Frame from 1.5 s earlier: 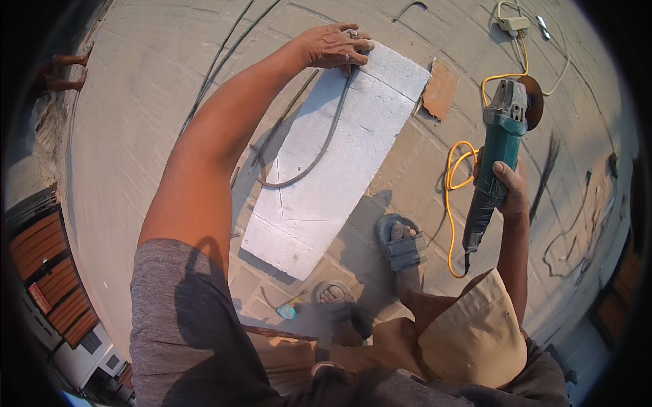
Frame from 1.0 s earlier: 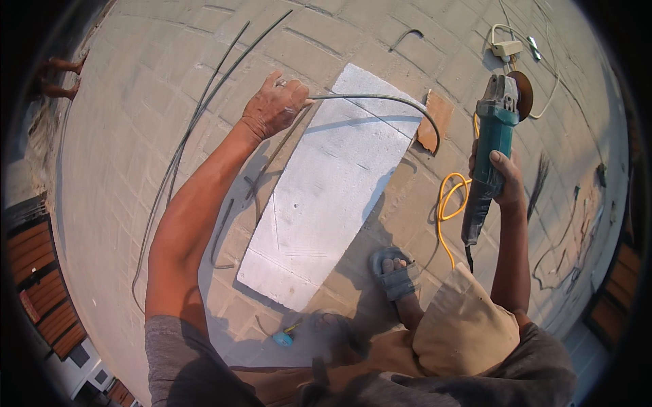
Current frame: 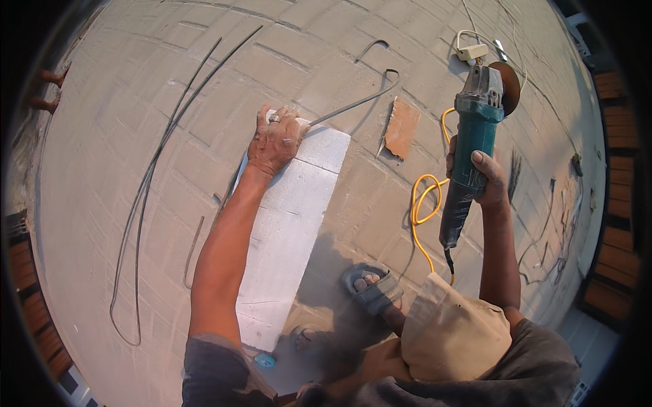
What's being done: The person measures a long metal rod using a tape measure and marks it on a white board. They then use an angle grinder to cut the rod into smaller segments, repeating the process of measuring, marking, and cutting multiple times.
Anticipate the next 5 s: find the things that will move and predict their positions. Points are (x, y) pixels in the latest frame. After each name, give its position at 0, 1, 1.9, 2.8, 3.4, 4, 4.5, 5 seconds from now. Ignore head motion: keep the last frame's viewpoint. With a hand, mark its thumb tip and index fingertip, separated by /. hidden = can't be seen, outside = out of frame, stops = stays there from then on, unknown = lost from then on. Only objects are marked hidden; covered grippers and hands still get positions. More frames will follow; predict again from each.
teal angle grinder with yellow cord: (474, 146) (425, 151) (327, 180) (332, 176) stops
short curved metal rod: (351, 106) (303, 151) (312, 134) (314, 131) stops
left hand: (304, 128)/(294, 126) (257, 209)/(246, 211) (256, 214)/(249, 206) (263, 217)/(255, 213) stops
right hand: (475, 153)/(456, 133) (424, 175)/(409, 148) (322, 198)/(321, 184) (327, 194)/(326, 182) (327, 194)/(324, 182) stops

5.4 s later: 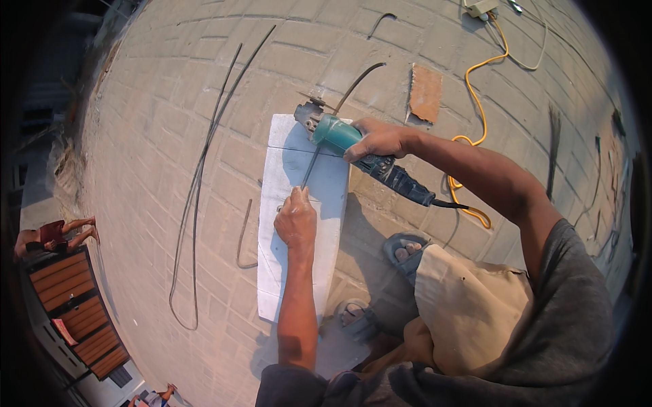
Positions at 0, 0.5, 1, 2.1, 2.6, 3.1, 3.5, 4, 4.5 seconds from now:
teal angle grinder with yellow cord: (349, 141) (321, 138) (335, 121) (430, 102) (432, 106) (431, 105) (433, 103) (427, 116) (427, 116)
short curved metal rod: (336, 109) (315, 157) (314, 161) (327, 131) (329, 127) (322, 128) (294, 136) (282, 239) (320, 278)
left hand: (304, 191)/(297, 190) (306, 186)/(297, 186) (371, 182)/(330, 171) (307, 194)/(291, 191) (304, 190)/(297, 194) (303, 192)/(299, 199) (270, 208)/(271, 220) (256, 285)/(252, 291) (293, 299)/(284, 307)
right hand: (347, 159)/(345, 149) (314, 155)/(314, 138) (315, 126)/(328, 120) (418, 103)/(438, 94) (422, 106)/(443, 99) (419, 105)/(443, 99) (423, 102)/(445, 93) (310, 183)/(303, 174) (353, 225)/(357, 208)

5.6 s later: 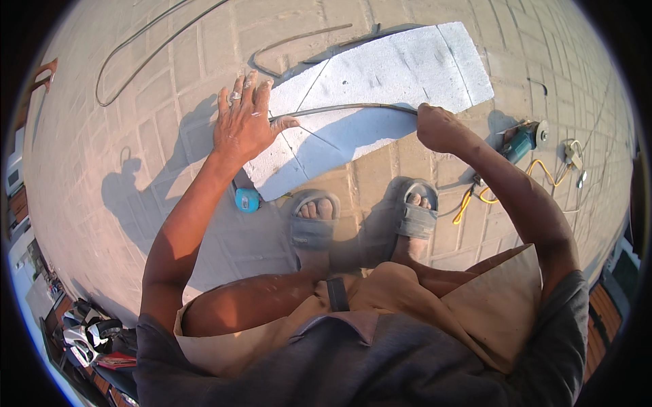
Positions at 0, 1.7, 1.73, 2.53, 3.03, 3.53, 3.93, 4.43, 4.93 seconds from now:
short curved metal rod: (354, 106) (324, 143) (324, 145) (335, 128) (327, 160) (372, 127) (270, 34) (241, 67) (241, 67)
long hairpin-bent metal rod: (178, 20) (178, 20) (178, 20) (178, 20) (178, 20) (178, 20) (178, 20) (178, 20) outside
left hand: (294, 124)/(263, 81) (298, 64)/(271, 71) (299, 63)/(273, 70) (328, 48)/(288, 45) (300, 74)/(283, 74) (315, 65)/(293, 75) (196, 76)/(193, 105) (206, 32)/(199, 25) outside
right hand: (419, 125)/(425, 126) (364, 184)/(362, 195) (365, 183)/(364, 194) (379, 181)/(377, 183) (383, 175)/(385, 172) (404, 163)/(408, 166) outside (349, 49)/(349, 41) (343, 53)/(348, 48)

